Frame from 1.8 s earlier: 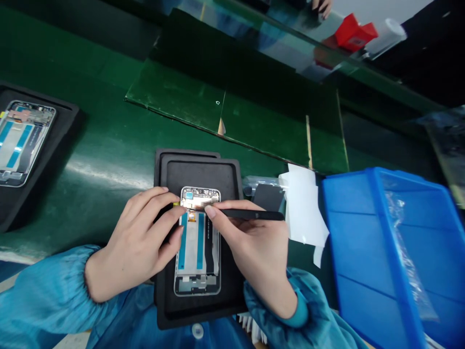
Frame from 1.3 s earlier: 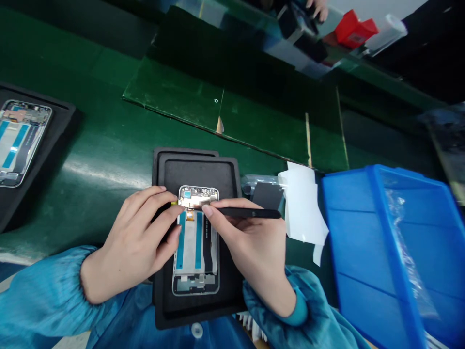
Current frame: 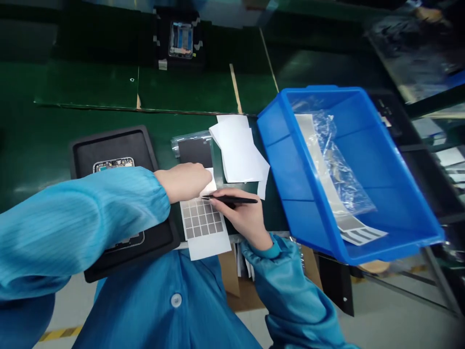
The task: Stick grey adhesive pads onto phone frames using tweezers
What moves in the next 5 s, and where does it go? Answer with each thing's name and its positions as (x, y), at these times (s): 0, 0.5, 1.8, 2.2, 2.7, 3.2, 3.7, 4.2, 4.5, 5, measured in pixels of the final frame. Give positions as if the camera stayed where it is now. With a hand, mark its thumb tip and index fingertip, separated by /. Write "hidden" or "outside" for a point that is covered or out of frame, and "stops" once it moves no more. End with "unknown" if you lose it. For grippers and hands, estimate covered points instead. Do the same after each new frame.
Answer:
black tweezers: (231, 199) (233, 200) (174, 204) (160, 195) (144, 181) (137, 174) (139, 175) stops
sheet of grey adhesive pads: (203, 217) (205, 215) (142, 162) stops
small grey adhesive pad: hidden (204, 199) (133, 216) (123, 206) (111, 193) (107, 186) (110, 185) (108, 184) (109, 183) (114, 184)
left hand: (195, 191)/(197, 191) (196, 189)/(195, 192) (130, 208)/(129, 218) (107, 235)/(111, 221) (123, 241)/(126, 230) (98, 209)/(98, 196) (100, 209)/(101, 197) (100, 208)/(102, 198) (100, 208)/(102, 197) (107, 207)/(113, 185)
right hand: (212, 201)/(214, 196) (213, 201)/(214, 197) (152, 209)/(154, 203) (140, 199)/(140, 196) (126, 185)/(127, 183) (119, 180)/(120, 178) (121, 180)/(123, 179) (119, 179)/(122, 179) (120, 179)/(122, 179) (121, 183)/(123, 179)

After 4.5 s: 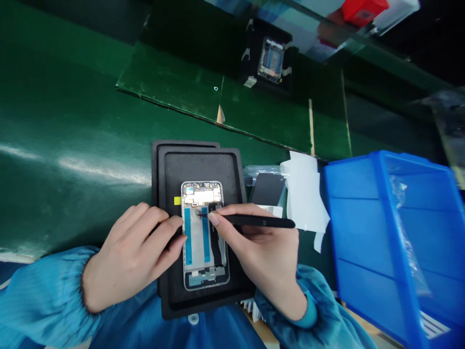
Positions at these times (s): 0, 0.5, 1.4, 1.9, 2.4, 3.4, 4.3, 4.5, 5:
black tweezers: (248, 220) (248, 221) (298, 249) (347, 254) (376, 260) (406, 242) (359, 204) (358, 205) (354, 201)
black foam tray: (204, 231) (204, 231) (206, 232) (170, 213) (121, 187) stops
phone frame with blue strips: (204, 235) (204, 235) (206, 238) (173, 218) (126, 191) stops
black adhesive sheet on clear film: (267, 186) (267, 186) (267, 186) (267, 186) (267, 186) (272, 188) (280, 190) (279, 189) (275, 189)
left hand: (177, 236)/(181, 223) (183, 236)/(193, 210) (172, 233)/(174, 211) unknown
right hand: (214, 212)/(216, 212) (212, 216)/(216, 212) (254, 232)/(262, 229) (313, 240)/(320, 235) (343, 243)/(350, 238) (371, 227)/(375, 223) (333, 193)/(339, 188) (332, 194)/(337, 189) (330, 190)/(335, 188)

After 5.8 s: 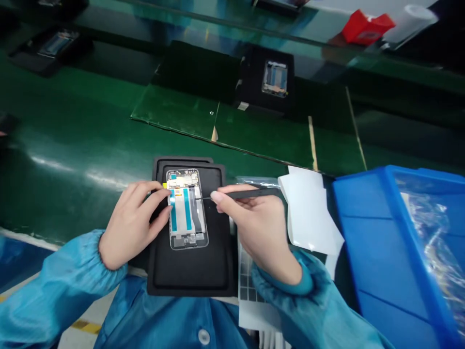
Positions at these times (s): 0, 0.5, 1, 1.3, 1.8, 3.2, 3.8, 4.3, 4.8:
black tweezers: (241, 194) (208, 176) (207, 175) (207, 175) (208, 176) (293, 271) (295, 271) (328, 294) (271, 261)
small grey adhesive pad: hidden hidden hidden hidden hidden hidden (252, 251) (252, 266) (212, 246)
left hand: (167, 206)/(170, 194) (168, 202)/(173, 184) (168, 201)/(174, 183) (168, 201)/(173, 183) (170, 202)/(176, 184) (250, 236)/(250, 239) (248, 236)/(249, 238) (247, 254)/(245, 262) (209, 241)/(208, 247)
right hand: (213, 192)/(217, 192) (187, 178)/(191, 179) (186, 177)/(191, 178) (185, 177)/(189, 179) (186, 177)/(190, 178) (268, 262)/(270, 256) (270, 260)/(274, 257) (277, 271)/(294, 269) (232, 251)/(241, 244)

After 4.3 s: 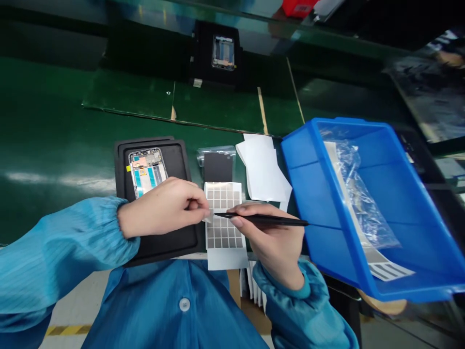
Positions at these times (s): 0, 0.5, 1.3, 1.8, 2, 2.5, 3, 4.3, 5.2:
black tweezers: (262, 219) (218, 205) (172, 160) (169, 158) (169, 158) (169, 158) (169, 158) (233, 182) (283, 173)
black foam tray: (156, 200) (156, 200) (156, 200) (156, 200) (156, 200) (156, 200) (156, 200) (159, 201) (85, 183)
phone frame with blue strips: (148, 176) (148, 176) (148, 176) (148, 176) (148, 176) (148, 176) (148, 176) (154, 184) (82, 167)
small grey adhesive pad: (209, 216) (173, 208) (142, 174) (141, 170) (141, 170) (141, 170) (142, 169) hidden hidden
left hand: (204, 208)/(204, 215) (170, 204)/(171, 210) (138, 194)/(139, 184) (134, 191)/(135, 178) (135, 191)/(136, 178) (135, 190)/(136, 177) (135, 191)/(135, 177) (131, 187)/(129, 170) unknown
right hand: (229, 215)/(238, 209) (191, 208)/(195, 199) (151, 164)/(158, 164) (149, 164)/(154, 164) (149, 164)/(154, 164) (149, 164)/(155, 164) (149, 164)/(155, 164) (209, 181)/(215, 179) (262, 168)/(261, 167)

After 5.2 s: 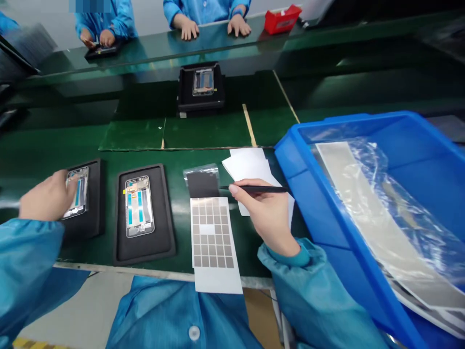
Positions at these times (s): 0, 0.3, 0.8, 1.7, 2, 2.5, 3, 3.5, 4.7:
black tweezers: (254, 189) (254, 179) (246, 175) (245, 180) (249, 176) (198, 176) (153, 176) stops
black foam tray: (98, 206) (78, 201) stops
phone frame with blue strips: (98, 195) (79, 191) stops
black adhesive sheet on clear film: (202, 181) (202, 181) (209, 185) (210, 189) (208, 188) (201, 185) stops
right hand: (232, 186)/(235, 185) (231, 175)/(235, 174) (226, 172)/(229, 170) (224, 177)/(226, 175) (227, 172)/(231, 171) (181, 180)/(187, 180) (139, 181)/(144, 182) stops

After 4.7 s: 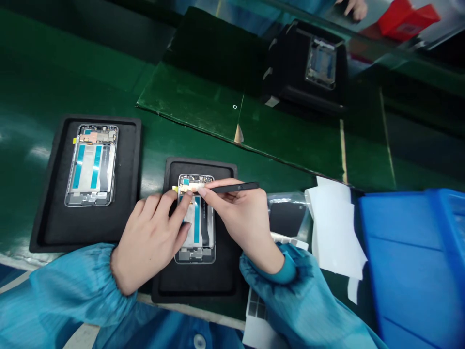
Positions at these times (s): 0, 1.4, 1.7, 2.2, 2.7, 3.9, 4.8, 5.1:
black tweezers: (227, 188) (369, 274) (388, 288) (349, 320) (337, 328) outside (295, 289) (245, 221)
small grey adhesive pad: hidden hidden hidden hidden (278, 289) (293, 309) (225, 260) (197, 217)
left hand: (186, 222)/(189, 192) (185, 190)/(178, 190) (184, 194)/(173, 191) (252, 259)/(253, 239) (265, 293)/(285, 272) (300, 322)/(303, 293) (198, 259)/(200, 239) (194, 266)/(192, 253)
right hand: (201, 187)/(204, 188) (326, 257)/(326, 251) (342, 269)/(345, 265) (316, 308)/(317, 300) (304, 313)/(309, 308) (338, 339)/(347, 336) (249, 269)/(254, 264) (213, 216)/(219, 214)

